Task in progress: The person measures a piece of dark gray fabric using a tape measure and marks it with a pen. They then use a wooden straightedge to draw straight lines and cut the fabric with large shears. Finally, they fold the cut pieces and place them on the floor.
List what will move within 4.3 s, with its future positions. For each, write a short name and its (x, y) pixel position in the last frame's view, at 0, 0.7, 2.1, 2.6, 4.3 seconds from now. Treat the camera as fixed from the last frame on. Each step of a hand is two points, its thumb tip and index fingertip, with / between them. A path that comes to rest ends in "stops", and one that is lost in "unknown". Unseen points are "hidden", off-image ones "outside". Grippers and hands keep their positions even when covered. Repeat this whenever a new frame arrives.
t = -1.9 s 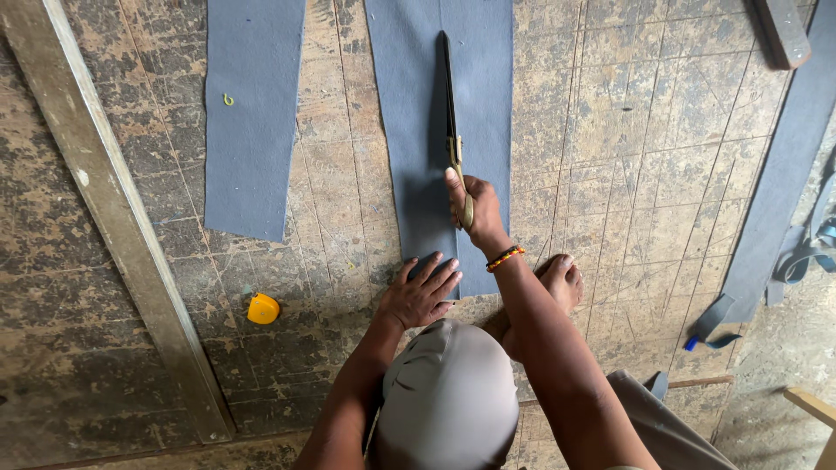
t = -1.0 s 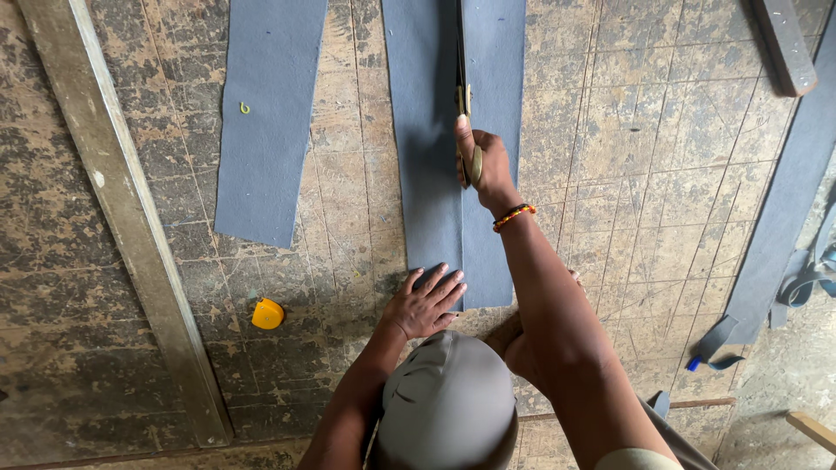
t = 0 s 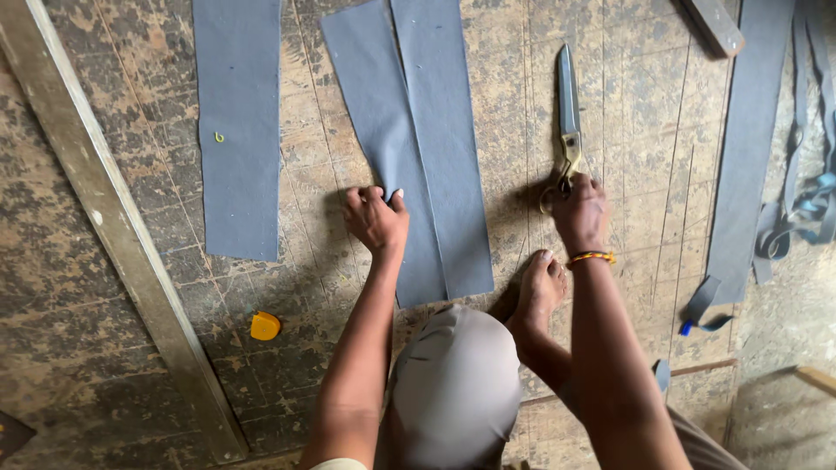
gray fabric panel with blue backing: (415, 150) (406, 147) (362, 222) (337, 216) outside
left hand: (399, 196)/(377, 193) (357, 92)/(351, 79) (308, 317)/(328, 285) (317, 212)/(268, 165) unknown
right hand: (557, 190)/(573, 178) (425, 271)/(436, 269) (471, 199)/(469, 177) (554, 239)/(559, 223) (547, 46)/(551, 54)

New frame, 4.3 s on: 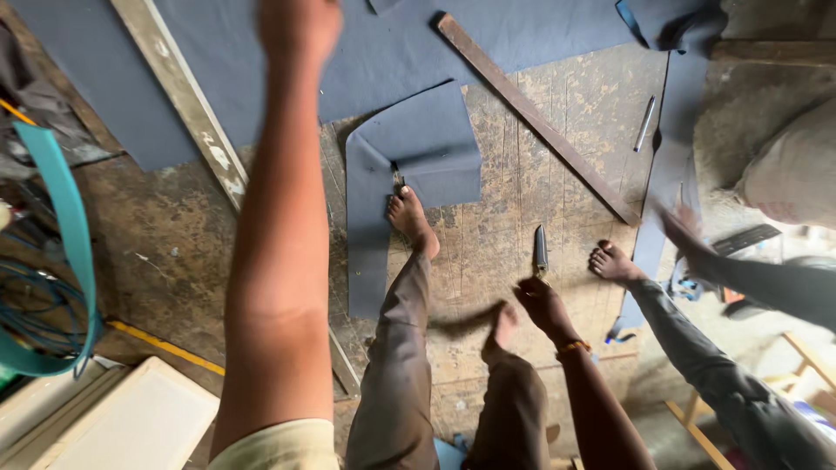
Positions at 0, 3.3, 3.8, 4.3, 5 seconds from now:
L-shaped gray fabric piece: (392, 163) (352, 247) (344, 235) (328, 215) (299, 188)
long metal straightedge: (209, 144) (209, 144) (209, 144) (211, 139) (214, 182)
right hand: (517, 292)/(521, 284) (438, 50)/(460, 24) unknown

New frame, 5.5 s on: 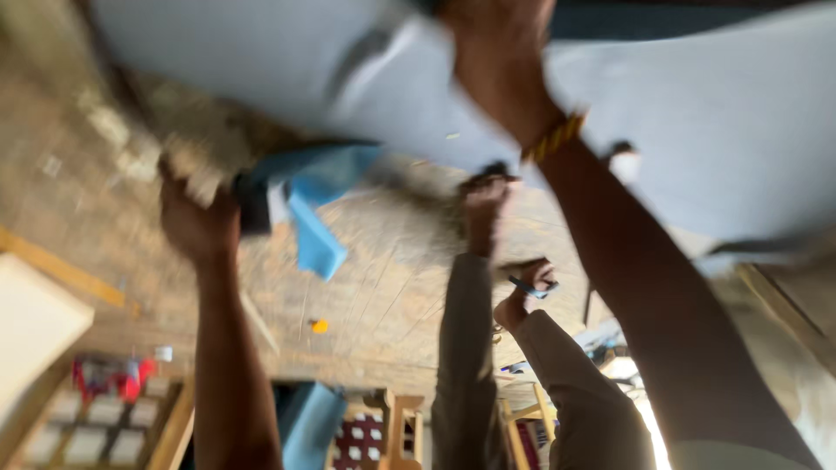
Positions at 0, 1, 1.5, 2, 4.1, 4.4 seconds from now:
L-shaped gray fabric piece: (307, 196) (529, 172) (555, 167) (620, 219) hidden hidden
large gray fabric sheet with blue backing: (444, 91) (545, 119) (597, 70) (722, 81) (568, 40) (657, 58)
long gray fabric strip: (658, 327) (658, 327) (658, 327) (658, 327) hidden (686, 170)
long metal straightedge: (163, 157) (489, 304) stops
left hand: (225, 183)/(165, 156) (608, 103)/(600, 66) (645, 90)/(652, 78) (724, 157)/(733, 150) (625, 109)/(594, 66) (704, 146)/(682, 120)
right hand: (459, 32)/(444, 22) (578, 268)/(591, 261) (592, 294)/(594, 293) (598, 298)/(598, 295) unknown

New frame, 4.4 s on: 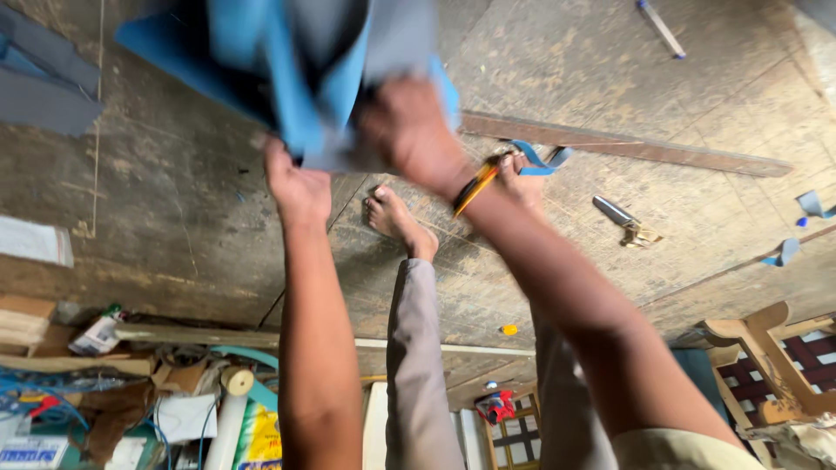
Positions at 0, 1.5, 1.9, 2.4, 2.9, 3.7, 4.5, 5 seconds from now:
blue ballpoint pen: (661, 29) outside hidden hidden hidden hidden hidden hidden
right hand: (387, 119)/(374, 104) outside outside unknown

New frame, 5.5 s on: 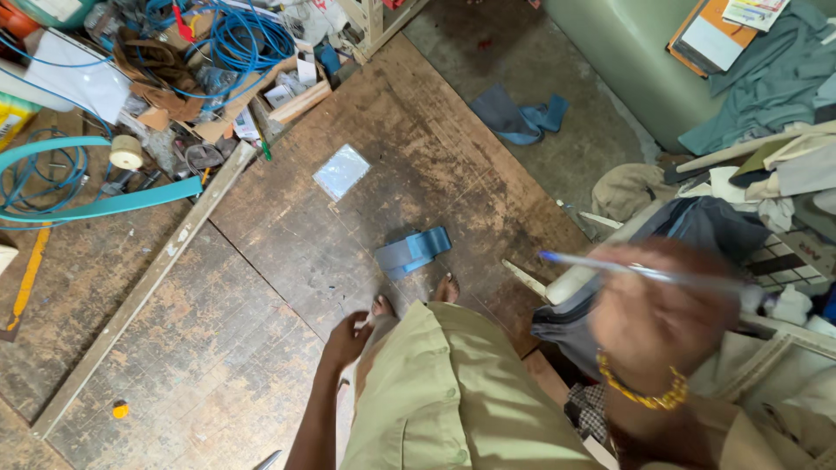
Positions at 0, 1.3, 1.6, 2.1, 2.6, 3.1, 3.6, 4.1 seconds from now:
blue ballpoint pen: (647, 273) (384, 289) (371, 293) (354, 297) (322, 303) (312, 324) (289, 350) (273, 398)
left hand: (371, 323)/(366, 310) (376, 294)/(377, 284) (341, 289)/(344, 282) (336, 293)/(343, 289) (317, 313)/(321, 304) (310, 332)/(311, 326) (289, 357)/(289, 355) (278, 395)/(276, 395)
right hand: (626, 272)/(648, 260) (400, 305)/(389, 288) (403, 309)/(400, 293) (399, 314)/(395, 307) (444, 317)/(449, 327) (477, 347)/(485, 358) (457, 346)/(466, 353) (457, 347)/(466, 350)

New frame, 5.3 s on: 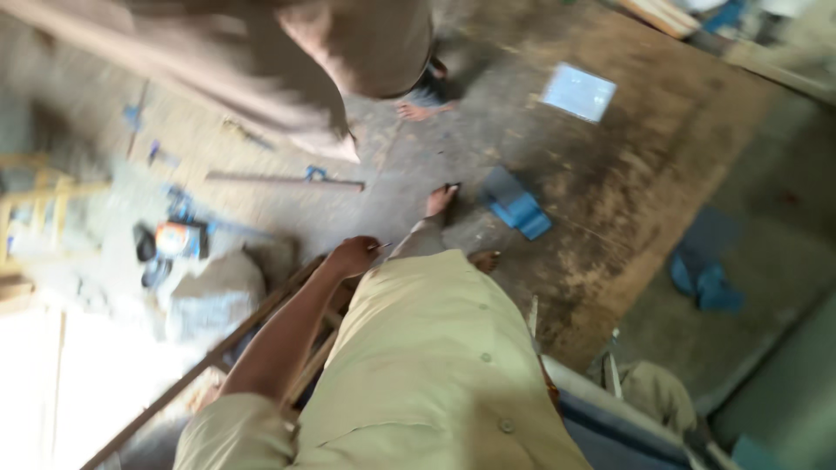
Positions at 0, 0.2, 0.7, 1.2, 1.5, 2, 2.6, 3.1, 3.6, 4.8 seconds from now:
blue ballpoint pen: (383, 248) (368, 261) (369, 253) hidden hidden hidden (254, 114) (189, 85) (128, 58) (143, 92)
left hand: (377, 249)/(376, 247) (365, 263)/(366, 262) (368, 262)/(367, 257) (358, 233)/(357, 234) (324, 201)/(323, 207) (306, 226)/(309, 229) (256, 103)/(258, 108) (234, 126)/(243, 133) (122, 48)/(138, 59) (133, 86)/(143, 86)
right hand: (511, 353)/(517, 353) (523, 355)/(529, 352) (570, 315)/(574, 305) (512, 260)/(518, 254) (489, 194)/(498, 200) (439, 98)/(447, 110) outside outside outside (165, 124)/(164, 119)

